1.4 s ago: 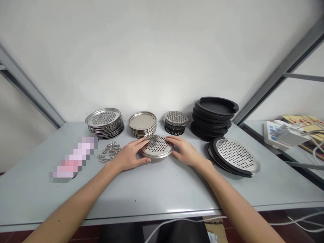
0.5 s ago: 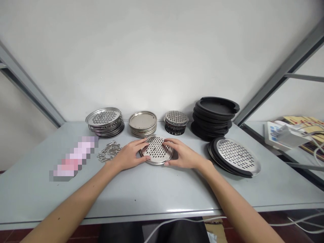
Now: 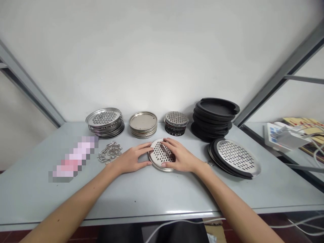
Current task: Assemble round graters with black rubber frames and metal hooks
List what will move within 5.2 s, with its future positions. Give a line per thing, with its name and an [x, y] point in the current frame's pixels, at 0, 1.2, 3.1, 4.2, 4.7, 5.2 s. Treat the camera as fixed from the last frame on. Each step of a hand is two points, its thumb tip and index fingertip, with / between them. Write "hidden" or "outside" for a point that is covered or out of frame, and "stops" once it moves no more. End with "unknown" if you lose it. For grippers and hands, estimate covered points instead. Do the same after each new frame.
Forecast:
round perforated metal grater: [164, 155] [167, 148] [168, 148] [168, 148] [168, 148] [168, 153]
round black rubber frame: [218, 107] [218, 107] [226, 103] [169, 167] [172, 166] [152, 141]
left hand: [151, 163]/[154, 149] [150, 161]/[155, 148] [148, 161]/[152, 149] [146, 161]/[158, 154] [151, 173]/[156, 166] [138, 154]/[143, 145]
right hand: [163, 167]/[161, 142] [169, 150]/[166, 141] [240, 100]/[242, 94] [162, 144]/[154, 133] [162, 143]/[156, 135] [167, 170]/[161, 143]

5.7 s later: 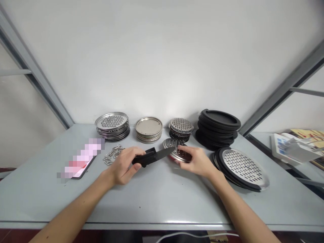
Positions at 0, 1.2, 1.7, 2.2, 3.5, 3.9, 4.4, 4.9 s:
round perforated metal grater: [177, 151] [170, 155] [169, 156] [166, 160] stops
round black rubber frame: [153, 156] [156, 163] [154, 163] [158, 163] [162, 162] stops
left hand: [140, 164]/[145, 158] [153, 175]/[159, 156] [153, 175]/[158, 155] [155, 175]/[157, 154] [150, 172]/[151, 147] stops
right hand: [179, 161]/[176, 152] [173, 172]/[167, 163] [176, 156]/[175, 146] [174, 165]/[171, 148] [177, 177]/[172, 146] stops

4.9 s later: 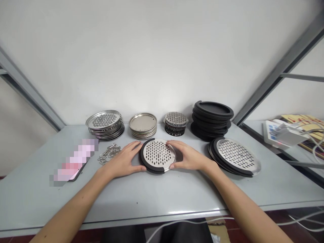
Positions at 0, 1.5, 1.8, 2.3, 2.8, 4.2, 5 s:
left hand: [145, 168]/[144, 143] [145, 170]/[146, 143] [145, 170]/[145, 143] [146, 170]/[149, 149] [145, 170]/[149, 150] [146, 171]/[150, 148] [147, 162]/[149, 146]
right hand: [172, 170]/[166, 143] [170, 171]/[164, 146] [170, 171]/[165, 145] [171, 171]/[164, 145] [171, 171]/[165, 146] [171, 169]/[165, 145] [168, 159]/[162, 145]

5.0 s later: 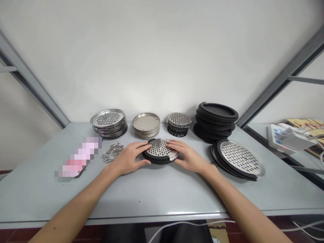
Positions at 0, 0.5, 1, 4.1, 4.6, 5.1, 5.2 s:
round black rubber frame: [160, 153] [170, 149] [160, 157] stops
small metal hook: hidden hidden hidden [127, 140] [131, 138] [159, 136] [159, 140]
left hand: [150, 162]/[152, 145] [147, 156]/[149, 139] [155, 182]/[161, 150] [126, 137]/[128, 134] [128, 137]/[130, 133] [157, 135]/[159, 132] [158, 138]/[160, 136]
right hand: [171, 160]/[165, 145] [180, 141]/[176, 138] [172, 144]/[165, 140] unknown

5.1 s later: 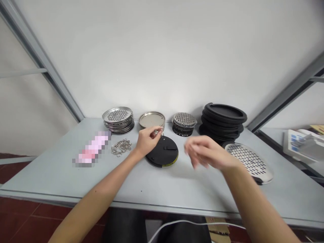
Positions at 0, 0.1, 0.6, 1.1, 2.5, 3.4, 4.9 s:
round black rubber frame: [163, 152] [163, 152] [163, 152] [162, 151] [163, 160] [167, 157] [167, 158]
small metal hook: [163, 133] [163, 137] [169, 139] [176, 138] [180, 131] [172, 139] [166, 143]
left hand: [161, 132]/[163, 130] [161, 135]/[163, 133] [164, 140]/[167, 136] [171, 157]/[172, 147] [165, 154]/[160, 149] [169, 152]/[167, 141] [164, 141]/[164, 144]

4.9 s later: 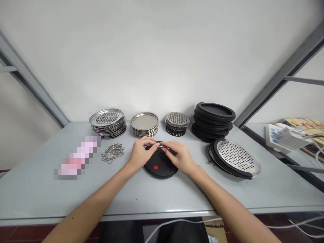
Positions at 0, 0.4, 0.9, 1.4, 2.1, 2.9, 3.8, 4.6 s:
small metal hook: [160, 145] [167, 139] [165, 142] [163, 142] [159, 144] stops
left hand: [158, 143]/[159, 146] [164, 165]/[165, 149] [157, 185]/[164, 151] [160, 182]/[161, 153] [158, 149]/[157, 144] [162, 151]/[161, 147] stops
right hand: [164, 149]/[158, 144] [171, 141]/[166, 139] [170, 144]/[165, 141] [169, 143]/[164, 142] [164, 146]/[159, 145] stops

